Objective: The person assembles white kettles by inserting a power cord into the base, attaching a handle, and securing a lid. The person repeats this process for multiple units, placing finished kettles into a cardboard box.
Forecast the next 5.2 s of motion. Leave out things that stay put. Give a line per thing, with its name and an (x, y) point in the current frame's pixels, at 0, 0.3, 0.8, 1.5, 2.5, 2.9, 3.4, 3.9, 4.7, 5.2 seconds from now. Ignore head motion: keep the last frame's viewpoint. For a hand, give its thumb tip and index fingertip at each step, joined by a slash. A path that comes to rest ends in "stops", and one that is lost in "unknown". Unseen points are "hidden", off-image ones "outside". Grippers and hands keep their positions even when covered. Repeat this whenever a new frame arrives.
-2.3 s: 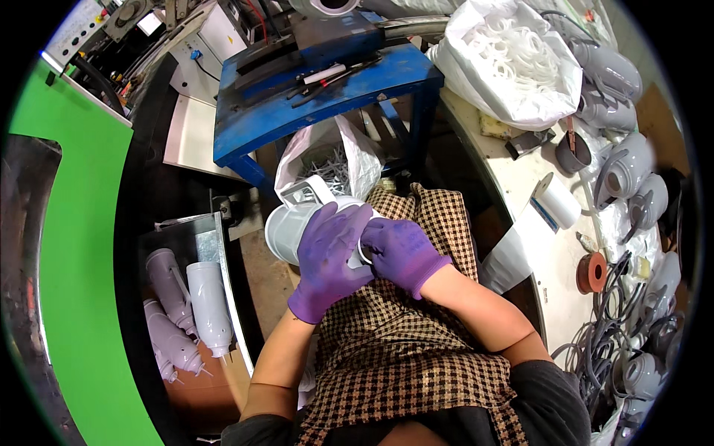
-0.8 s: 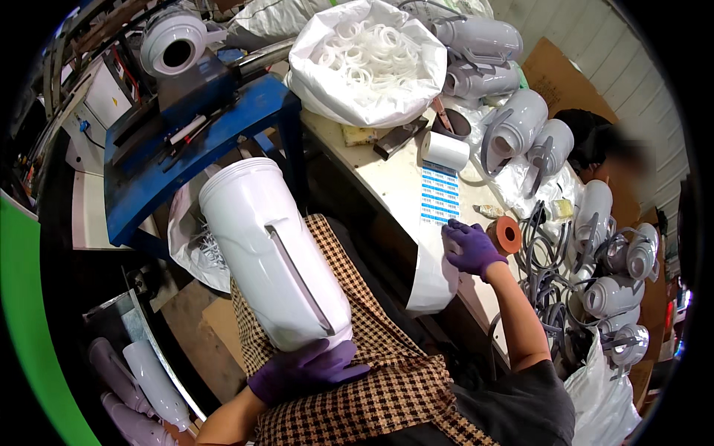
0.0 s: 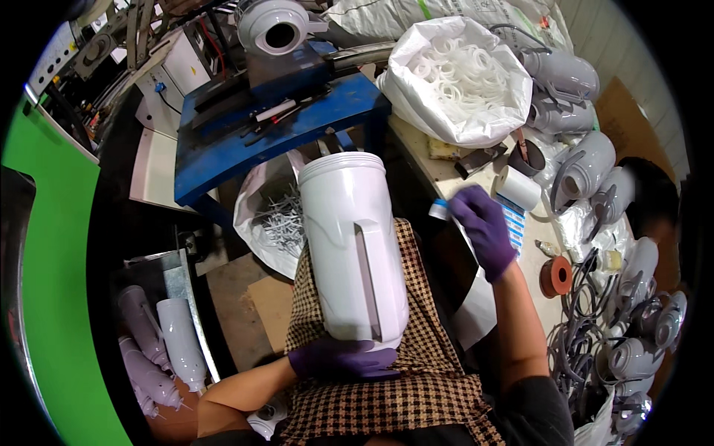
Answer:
white kettle body: (353, 251) (346, 252) (261, 249) (271, 16) (304, 19) stops
white kettle body with logo: (273, 25) (273, 25) (273, 25) (398, 307) (363, 270) (358, 275) (326, 266) (325, 253) (381, 216) (430, 183)
gray curved carry handle: hidden hidden hidden hidden hidden (666, 218) (326, 124) (444, 155) (360, 101) (263, 252)
small blue sticker: (440, 209) (347, 194) hidden hidden hidden hidden hidden hidden hidden hidden
left hand: (361, 339)/(389, 345) (363, 355)/(387, 354) (256, 341)/(229, 310) (302, 57)/(308, 22) (332, 166)/(334, 164) (333, 171)/(339, 165) (271, 171)/(288, 199) (342, 184)/(334, 199) (340, 158)/(369, 169) (329, 162)/(360, 161)
right hand: (450, 211)/(449, 209) (352, 198)/(365, 188) (280, 101)/(285, 55) (465, 298)/(486, 274) (577, 320)/(580, 318) (634, 237)/(634, 220) (417, 140)/(382, 145) (436, 143)/(402, 135) (405, 152)/(391, 165) (380, 222)/(372, 204)

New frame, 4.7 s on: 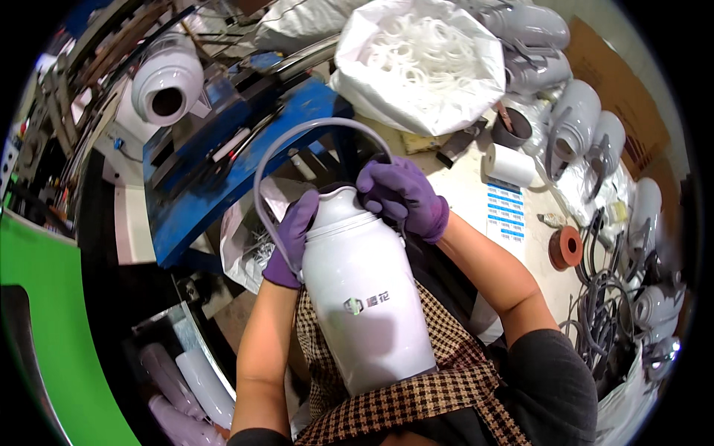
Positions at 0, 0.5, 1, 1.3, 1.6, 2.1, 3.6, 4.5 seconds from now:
white kettle body with logo: (363, 292) (393, 280) (400, 298) (485, 275) hidden hidden (650, 220) (650, 220)
white kettle body: (206, 387) (206, 387) (206, 387) (206, 387) (206, 387) (203, 366) (300, 294) (324, 284)
gray curved carry handle: (312, 124) (255, 332) (322, 126) hidden hidden hidden hidden hidden
left hand: (308, 192)/(343, 193) (296, 203)/(330, 190) (320, 202)/(325, 186) (279, 297)/(273, 282) (232, 360)/(235, 356) (216, 402)/(217, 398) (342, 315)/(326, 292) (360, 353)/(350, 346)
right hand: (377, 173)/(365, 192) (366, 271)/(353, 252) (361, 193)/(347, 171) (510, 198)/(514, 162) (585, 219)/(595, 201) (579, 190)/(577, 171) (340, 361)/(324, 326) (530, 241)/(533, 235)

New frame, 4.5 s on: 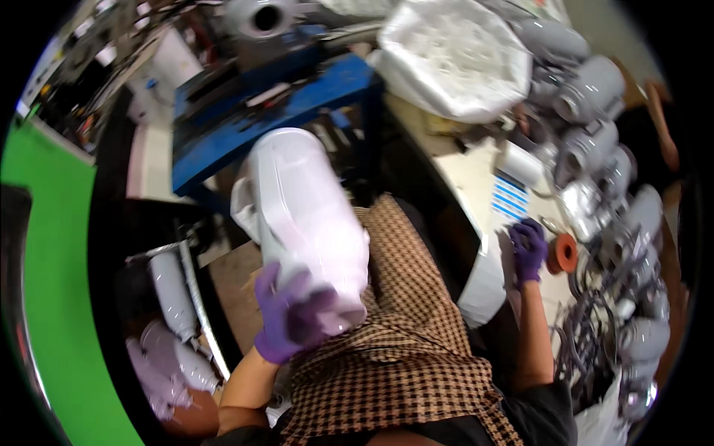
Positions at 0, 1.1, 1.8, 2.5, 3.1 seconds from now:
white kettle body: (307, 223) (325, 234) (268, 246) (269, 254) (256, 264)
left hand: (334, 303)/(323, 286) (343, 337)/(361, 323) (279, 275)/(252, 283) (302, 268)/(279, 275) (292, 275)/(270, 288)
right hand: (512, 231)/(515, 226) (322, 148)/(345, 125) (471, 99)/(474, 86) (463, 105)/(464, 99) (459, 67)/(459, 62)

